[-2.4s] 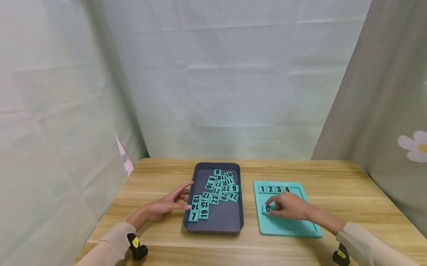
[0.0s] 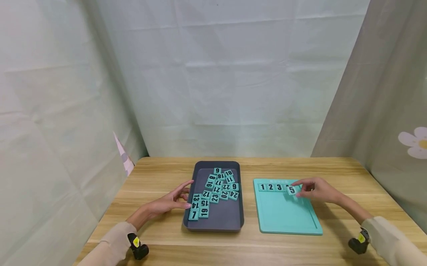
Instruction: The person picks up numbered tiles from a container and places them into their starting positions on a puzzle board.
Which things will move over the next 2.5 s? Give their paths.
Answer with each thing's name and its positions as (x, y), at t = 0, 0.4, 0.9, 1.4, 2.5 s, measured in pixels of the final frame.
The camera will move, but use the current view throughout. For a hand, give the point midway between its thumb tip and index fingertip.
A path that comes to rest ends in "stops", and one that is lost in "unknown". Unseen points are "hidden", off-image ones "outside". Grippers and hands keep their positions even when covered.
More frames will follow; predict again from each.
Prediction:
right hand: (289, 192) (294, 191) (292, 190) (291, 189) (230, 168)

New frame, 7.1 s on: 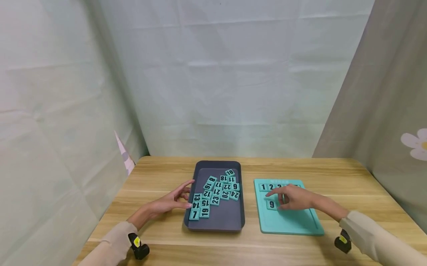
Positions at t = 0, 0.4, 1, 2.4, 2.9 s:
teal number 6 tile: (272, 205) (270, 205) (271, 202) (264, 194) hidden
right hand: (265, 203) (265, 206) (266, 205) (258, 195) (220, 196)

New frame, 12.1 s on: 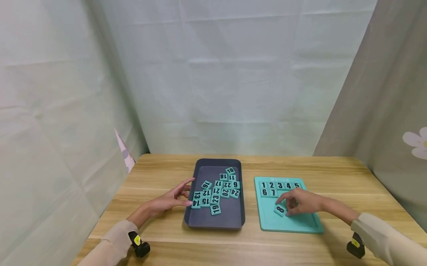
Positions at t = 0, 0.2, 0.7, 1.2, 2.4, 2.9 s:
teal number 8 tile: (280, 210) (280, 210) (285, 200) (284, 195) stops
right hand: (274, 211) (275, 212) (281, 203) (281, 196) (272, 189) (238, 179)

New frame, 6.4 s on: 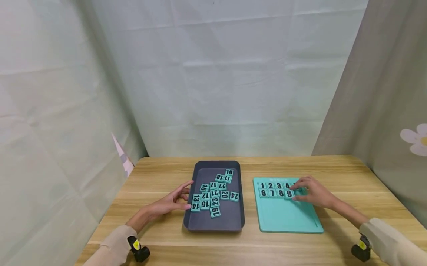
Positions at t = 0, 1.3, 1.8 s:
right hand: (284, 196) (277, 187) (242, 174)

